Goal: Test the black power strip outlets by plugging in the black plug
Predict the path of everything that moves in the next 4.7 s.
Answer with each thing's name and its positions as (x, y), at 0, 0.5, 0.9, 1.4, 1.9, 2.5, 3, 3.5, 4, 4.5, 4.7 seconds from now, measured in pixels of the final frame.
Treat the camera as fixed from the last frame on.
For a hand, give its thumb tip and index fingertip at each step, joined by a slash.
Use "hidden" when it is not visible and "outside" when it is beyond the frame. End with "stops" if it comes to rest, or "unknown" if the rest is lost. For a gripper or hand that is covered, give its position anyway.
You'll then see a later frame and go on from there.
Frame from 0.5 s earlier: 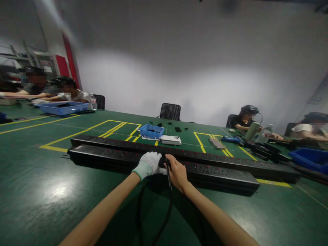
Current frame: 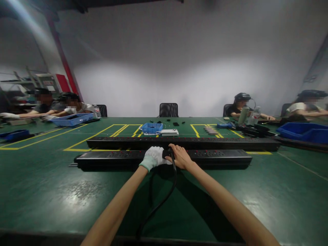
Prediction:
black plug with cord: (170, 152) (181, 163) (182, 165) (182, 169) (182, 169) (182, 169) (182, 165) (183, 166) (183, 166) (195, 160) (188, 160)
long black power strip: (164, 159) (168, 172) (168, 171) (169, 170) (168, 172) (167, 171) (169, 165) (170, 167) (170, 166) (170, 167) (167, 166)
left hand: (170, 160)/(162, 154) (181, 170)/(169, 161) (181, 174)/(169, 162) (179, 179)/(170, 158) (175, 180)/(170, 166) (168, 158)/(165, 154) (173, 155)/(167, 154) (176, 158)/(165, 158) (177, 158)/(166, 159) (173, 155)/(168, 155) (172, 154)/(167, 155)
right hand: (167, 156)/(169, 147) (178, 166)/(180, 158) (177, 172)/(179, 159) (178, 176)/(180, 159) (178, 177)/(180, 158) (177, 179)/(180, 161) (179, 169)/(180, 160) (179, 169)/(180, 161) (178, 169)/(181, 161) (187, 161)/(189, 151) (185, 158)/(187, 148)

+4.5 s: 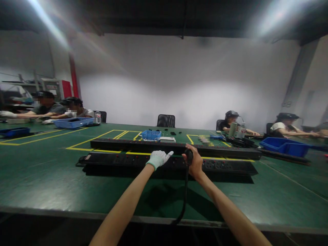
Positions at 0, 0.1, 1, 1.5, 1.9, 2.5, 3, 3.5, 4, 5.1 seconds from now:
black plug with cord: (189, 155) (184, 154) (170, 165) (169, 164) stops
left hand: (171, 154)/(166, 156) (170, 153)/(165, 155) (166, 153)/(161, 155) (166, 153)/(160, 156) (166, 153)/(160, 156) (166, 153)/(160, 156) (167, 153)/(159, 158) stops
right hand: (183, 156)/(185, 148) (182, 153)/(183, 146) (166, 166)/(166, 160) (165, 164)/(166, 159) (166, 164)/(166, 160) (166, 165)/(165, 160) (167, 171)/(166, 156) stops

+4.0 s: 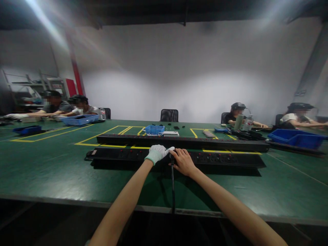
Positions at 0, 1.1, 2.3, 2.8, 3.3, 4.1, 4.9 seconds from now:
black plug with cord: (172, 157) (172, 156) (195, 160) (201, 151) (187, 156) (182, 160) (183, 160)
long black power strip: (169, 158) (170, 159) (187, 164) stops
left hand: (171, 148)/(164, 153) (171, 148)/(164, 153) (192, 153)/(183, 156) (183, 153)/(177, 154) stops
right hand: (171, 164)/(170, 152) (171, 164)/(170, 151) (194, 164)/(191, 156) (198, 153)/(199, 144) (185, 158)/(185, 153) (185, 165)/(181, 156) (185, 165)/(182, 157)

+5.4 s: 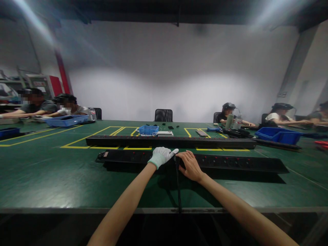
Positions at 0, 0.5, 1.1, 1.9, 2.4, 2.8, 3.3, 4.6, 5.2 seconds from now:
right hand: (179, 164)/(176, 156) (179, 164)/(176, 155) (179, 163)/(178, 155) (181, 164)/(178, 157) (178, 165)/(177, 153) (174, 166)/(178, 150) (175, 166)/(181, 153) (179, 165)/(182, 152) (181, 164)/(179, 153)

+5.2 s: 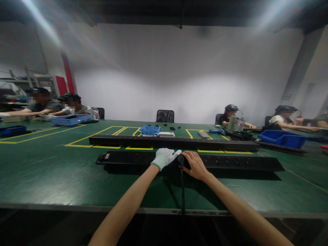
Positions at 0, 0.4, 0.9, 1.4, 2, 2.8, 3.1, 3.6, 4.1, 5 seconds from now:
right hand: (183, 165)/(181, 154) (186, 164)/(183, 156) (197, 157)/(196, 156) (189, 154)/(189, 155) (189, 155)/(189, 155) (189, 154)/(189, 155) (189, 154)/(189, 155) (188, 155)/(188, 155) (187, 154)/(188, 154) (187, 157)/(184, 153)

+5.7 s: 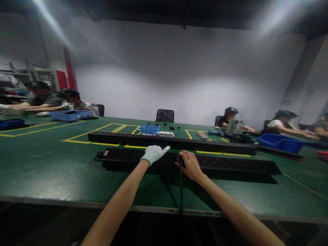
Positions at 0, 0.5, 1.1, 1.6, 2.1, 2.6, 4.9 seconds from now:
black plug with cord: (180, 160) (183, 160) (196, 157) (173, 161) (180, 162) (184, 159) hidden
long black power strip: (176, 161) (180, 161) (182, 162) (182, 163) (183, 164) (185, 164) (186, 162)
left hand: (168, 148)/(162, 150) (172, 148)/(163, 153) (178, 149)/(167, 155) (177, 149)/(168, 154) unknown
right hand: (178, 162)/(178, 155) (182, 161)/(181, 155) (190, 157)/(194, 151) (171, 163)/(173, 159) (175, 163)/(175, 156) (180, 159)/(181, 152) unknown

